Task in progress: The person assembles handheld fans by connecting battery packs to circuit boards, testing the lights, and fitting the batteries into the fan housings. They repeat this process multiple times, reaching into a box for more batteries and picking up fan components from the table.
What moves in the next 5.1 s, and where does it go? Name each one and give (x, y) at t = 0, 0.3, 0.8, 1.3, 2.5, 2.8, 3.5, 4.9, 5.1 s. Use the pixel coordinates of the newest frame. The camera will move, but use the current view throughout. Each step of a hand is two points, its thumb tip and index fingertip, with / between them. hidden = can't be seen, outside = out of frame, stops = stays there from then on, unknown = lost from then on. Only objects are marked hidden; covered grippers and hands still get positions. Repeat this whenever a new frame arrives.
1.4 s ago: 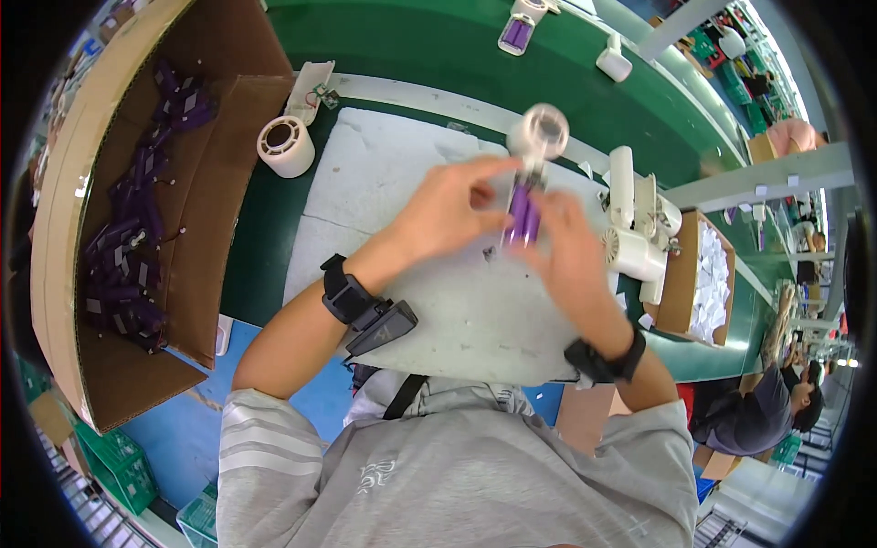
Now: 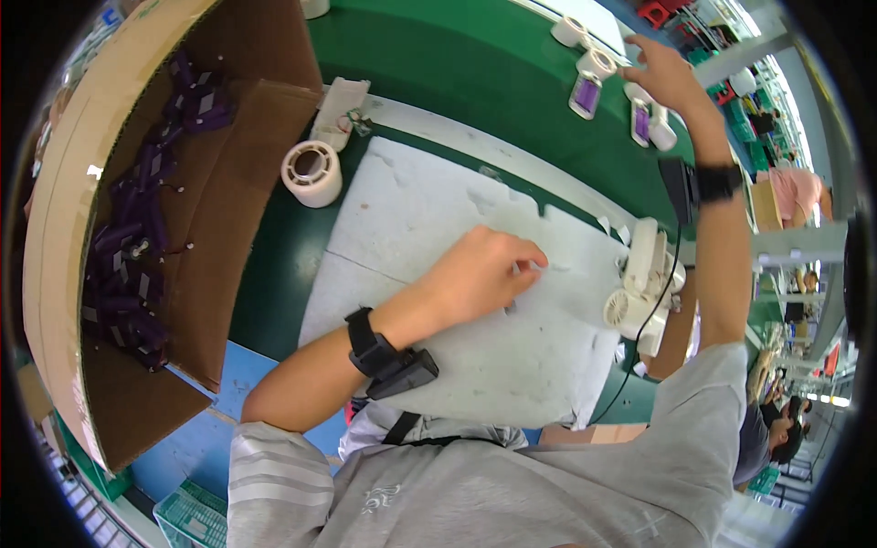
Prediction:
white handheld fan with open empty handle: (569, 32) (575, 41) (545, 82) (527, 275) (538, 268) (540, 269) stops
purple battery pack with wires: hidden hidden hidden (212, 87) (560, 308) (560, 316) (552, 321) (580, 321) (569, 317)
left hand: (533, 274)/(535, 265) (548, 285)/(511, 298) (494, 169)/(489, 177) (227, 88)/(227, 116) (514, 310)/(519, 277) (519, 319)/(524, 283) (500, 306)/(522, 303) (527, 296)/(525, 286) (523, 299)/(526, 288)
right hand: (626, 76)/(626, 41) (594, 51)/(574, 18) (551, 42)/(549, 17) (546, 247)/(560, 210) (528, 297)/(537, 282) (524, 303)/(531, 289) (528, 311)/(532, 303) (546, 301)/(549, 289) (538, 299)/(540, 290)

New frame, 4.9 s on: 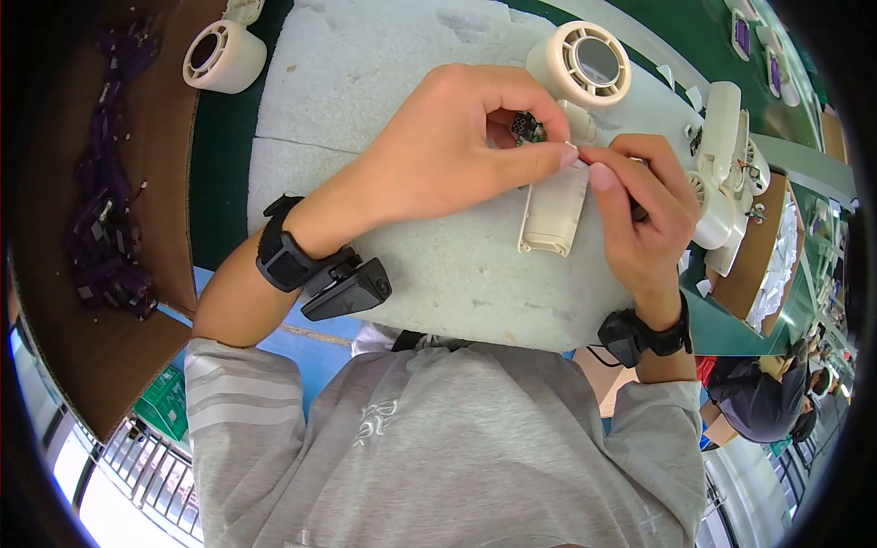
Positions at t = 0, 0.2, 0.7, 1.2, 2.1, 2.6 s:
purple battery pack with wires: (637, 210) (620, 201) (616, 198) (615, 195) (617, 175) (615, 173)
small green circuit board: (529, 129) (529, 135) (547, 135) (557, 134) (579, 138) (582, 141)
left hand: (553, 162)/(550, 146) (546, 166)/(551, 150) (532, 169)/(570, 125) (544, 165)/(573, 127) (531, 150)/(557, 121) (533, 147)/(560, 125)
right hand: (585, 172)/(589, 154) (573, 169)/(574, 154) (569, 169)/(568, 155) (573, 165)/(573, 154) (571, 157)/(593, 119) (575, 155)/(593, 117)

